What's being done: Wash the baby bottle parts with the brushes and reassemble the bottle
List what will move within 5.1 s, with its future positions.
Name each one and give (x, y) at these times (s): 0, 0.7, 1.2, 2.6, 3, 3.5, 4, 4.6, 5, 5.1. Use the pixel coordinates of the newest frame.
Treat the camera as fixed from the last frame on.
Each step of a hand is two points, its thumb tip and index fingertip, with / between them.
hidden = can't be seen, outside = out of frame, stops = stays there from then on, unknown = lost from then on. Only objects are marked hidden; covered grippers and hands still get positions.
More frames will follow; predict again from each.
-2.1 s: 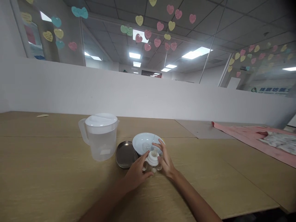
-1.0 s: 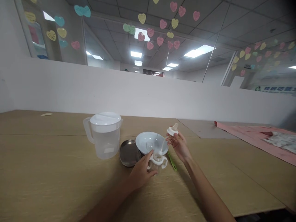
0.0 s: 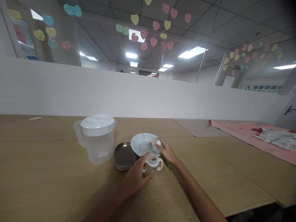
translucent plastic pitcher with white lid: (99, 139) (99, 139) (99, 139) (97, 138) (113, 137) (117, 140) (131, 143) (100, 138) stops
white screw collar ring: (158, 144) (160, 146) (156, 148) (152, 150) stops
left hand: (152, 177)/(151, 153) (160, 137)/(162, 140) (143, 131)/(146, 139) (109, 145)/(82, 141) (119, 147)/(101, 135) (120, 150)/(110, 137) (127, 155)/(117, 139) (111, 145)/(83, 141) (111, 145)/(83, 141) (112, 145)/(79, 141)
right hand: (156, 144)/(154, 139) (156, 149)/(159, 140) (153, 157)/(152, 151) (159, 147)/(158, 144) (159, 146)/(159, 144) (160, 146)/(159, 144) (160, 146)/(159, 144) (160, 146)/(159, 144) (169, 147)/(167, 149) (168, 152)/(169, 156)

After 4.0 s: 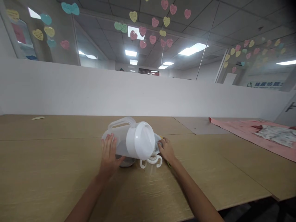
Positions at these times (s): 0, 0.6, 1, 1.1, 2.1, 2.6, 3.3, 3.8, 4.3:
translucent plastic pitcher with white lid: (130, 141) (100, 136) stops
silicone nipple with weighted straw: hidden hidden hidden hidden hidden (147, 124) (143, 120) (130, 137) hidden
yellow sponge brush with green handle: (167, 160) (167, 160) (167, 160) (167, 160) (166, 143) (166, 127) (159, 134) (158, 132) (157, 137)
left hand: (127, 153)/(116, 137) (111, 143)/(85, 139) (111, 143)/(84, 139) (112, 143)/(80, 140) (151, 136)/(152, 139) (149, 126)/(150, 126) (146, 123)/(143, 122) (128, 138)/(130, 136) (133, 144)/(133, 144)
right hand: (159, 143)/(158, 142) (159, 144)/(158, 142) (168, 144)/(166, 147) (167, 149)/(168, 153) (166, 146)/(166, 149) (167, 137)/(165, 136) (163, 143)/(161, 142) (166, 140)/(163, 139) (166, 140)/(164, 138)

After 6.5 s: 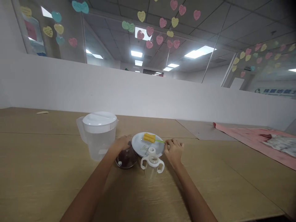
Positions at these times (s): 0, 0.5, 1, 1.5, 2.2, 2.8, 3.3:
white screw collar ring: (152, 150) (152, 150) (152, 150) (152, 150) (152, 150) (149, 146) (147, 142)
yellow sponge brush with green handle: (156, 140) (159, 140) (161, 137) (166, 142) (157, 145) (158, 151) (162, 139)
small clear silicone nipple: (144, 149) (145, 149) (144, 133) (147, 127) (128, 155) hidden hidden
left hand: (129, 146)/(132, 138) (144, 148)/(141, 153) (146, 136)/(144, 136) (144, 129)/(145, 128) (134, 144)/(136, 142) (146, 151)/(147, 153) (148, 148)/(147, 145)
right hand: (167, 143)/(166, 144) (169, 142)/(167, 143) (172, 142)/(168, 143) (177, 144)/(172, 148) (168, 144)/(166, 144) (168, 145)/(167, 148) (174, 142)/(171, 145)

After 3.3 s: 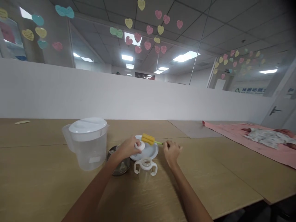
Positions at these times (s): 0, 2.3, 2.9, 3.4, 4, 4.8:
clear baby bottle with white handles: (145, 170) (145, 170) (145, 170) (145, 170) (150, 160) (127, 135)
white screw collar ring: (140, 146) (123, 169) (119, 165) stops
yellow sponge brush with green handle: (155, 142) (155, 141) (155, 142) (155, 140) (160, 135) (149, 143)
left hand: (140, 152)/(139, 149) (127, 166)/(123, 165) (117, 160)/(121, 160) unknown
right hand: (167, 144)/(164, 147) (167, 144)/(165, 147) (167, 144)/(165, 147) (168, 143)/(166, 146) (169, 141)/(166, 143) (159, 144)/(161, 146)

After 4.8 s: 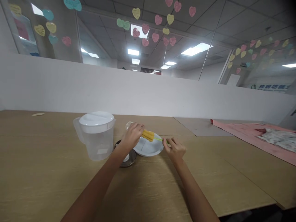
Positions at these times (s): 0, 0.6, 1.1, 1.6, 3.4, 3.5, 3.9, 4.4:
clear baby bottle with white handles: (133, 129) (138, 135) (138, 133) (158, 174) (147, 163) stops
silicone nipple with weighted straw: hidden hidden hidden (117, 147) hidden hidden (148, 128) (147, 122)
yellow sponge brush with green handle: (154, 138) (153, 139) (170, 130) hidden (167, 156) stops
thin wire straw brush: (143, 146) (143, 146) (143, 146) (143, 146) (154, 118) (157, 116) (169, 104) (169, 104)
left hand: (139, 133)/(146, 129) (147, 137)/(151, 134) (142, 136)/(144, 128) (166, 181)/(169, 164) (128, 145)/(127, 144) (126, 141)/(126, 144) (143, 127)/(147, 127) (149, 126)/(152, 126)
right hand: (165, 139)/(167, 142) (159, 141)/(160, 142) (176, 138)/(174, 143) (166, 150)/(167, 154) (159, 128)/(153, 126) (160, 126)/(155, 123) (161, 116)/(159, 114) (157, 115)/(157, 115)

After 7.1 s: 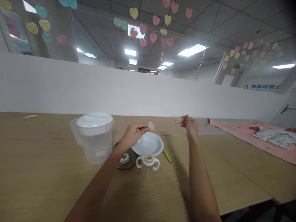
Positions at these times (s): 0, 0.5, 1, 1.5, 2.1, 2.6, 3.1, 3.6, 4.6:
white screw collar ring: (124, 158) (124, 158) (124, 158) (124, 158) (124, 158) (125, 158) (126, 149) (127, 145) hidden
silicone nipple with weighted straw: (151, 126) (145, 126) (143, 126) (142, 133) (146, 142) (142, 127) (140, 136) (144, 135) hidden
thin wire straw brush: (177, 124) (146, 145) (146, 145) (146, 145) (146, 145) (146, 145) hidden hidden hidden
left hand: (149, 129)/(151, 127) (145, 131)/(146, 133) (145, 130)/(142, 131) (138, 136)/(137, 136) (128, 152)/(129, 152) (124, 156)/(125, 155) (123, 147)/(126, 148) (124, 141)/(130, 142) (139, 135)/(138, 141)
right hand: (187, 115)/(183, 118) (156, 130)/(156, 123) (145, 131)/(142, 132) (146, 133)/(145, 133) (150, 150)/(147, 149) (145, 131)/(142, 128) (144, 140)/(141, 139) (149, 142)/(140, 135) (137, 136)/(138, 137)

